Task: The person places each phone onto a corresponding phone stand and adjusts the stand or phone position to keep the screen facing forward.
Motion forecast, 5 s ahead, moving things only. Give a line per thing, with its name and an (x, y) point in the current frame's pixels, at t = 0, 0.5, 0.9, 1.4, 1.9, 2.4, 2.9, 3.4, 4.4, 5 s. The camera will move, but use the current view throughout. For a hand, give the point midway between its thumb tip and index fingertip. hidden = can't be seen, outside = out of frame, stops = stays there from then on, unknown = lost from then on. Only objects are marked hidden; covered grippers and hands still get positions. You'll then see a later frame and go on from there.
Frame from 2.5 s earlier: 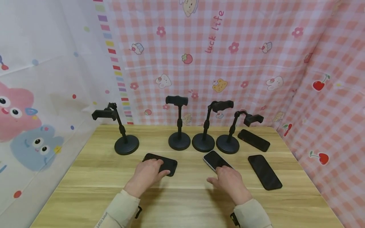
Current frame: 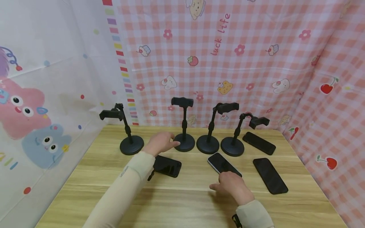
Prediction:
black phone stand: (184, 125) (184, 125) (184, 125) (184, 125) (184, 125) (184, 125) (185, 126) (185, 131) stops
left hand: (177, 140) (178, 130) (180, 124) (182, 117) (184, 115) (185, 118) (185, 118) (185, 123) (186, 127) (184, 129)

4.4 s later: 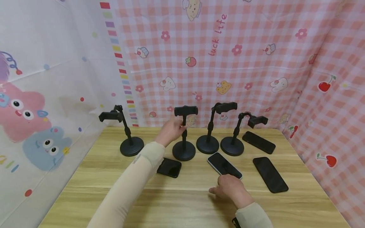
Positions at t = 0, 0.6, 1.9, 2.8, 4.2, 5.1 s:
left hand: (185, 127) (184, 129) (176, 120) (182, 111) stops
right hand: (213, 187) (213, 185) (214, 183) (217, 181) (221, 168) (224, 172)

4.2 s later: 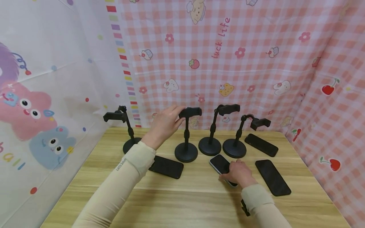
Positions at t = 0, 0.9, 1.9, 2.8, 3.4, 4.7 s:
phone with pale blue edges: (224, 169) (224, 169) (225, 171) (224, 172) (219, 170) (209, 146)
right hand: (223, 170) (226, 173) (226, 176) (225, 177) (221, 175) (210, 153)

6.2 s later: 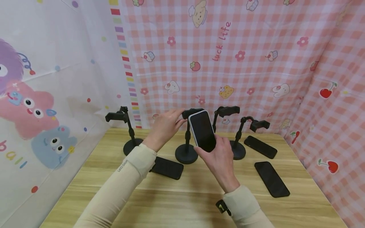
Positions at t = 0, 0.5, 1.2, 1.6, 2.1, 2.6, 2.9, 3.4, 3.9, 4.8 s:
phone with pale blue edges: (202, 132) (198, 124) (195, 119) (194, 117) (195, 114) (195, 114) stops
right hand: (202, 140) (197, 131) (193, 126) (191, 124) (193, 121) (193, 120) (193, 120) (195, 119) stops

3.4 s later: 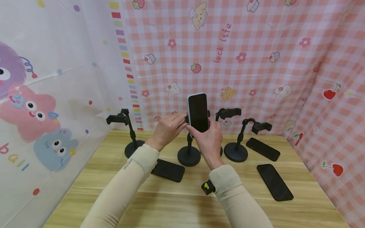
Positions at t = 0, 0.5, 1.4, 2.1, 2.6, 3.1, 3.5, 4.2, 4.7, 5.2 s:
phone with pale blue edges: (198, 115) (199, 115) (198, 114) (198, 115) (192, 115) (190, 115) (190, 115) (188, 114) stops
left hand: (186, 119) (186, 119) (188, 115) (189, 120) (182, 118) (183, 116) (183, 115) (183, 113) stops
right hand: (196, 121) (197, 121) (198, 121) (202, 111) (194, 113) stops

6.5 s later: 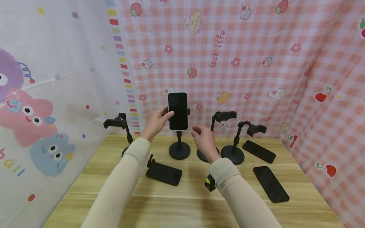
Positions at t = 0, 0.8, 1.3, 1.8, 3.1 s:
left hand: (174, 110) (173, 109) (173, 118) (173, 127) (178, 157)
right hand: (190, 128) (191, 140) (191, 147) (196, 153) (205, 163)

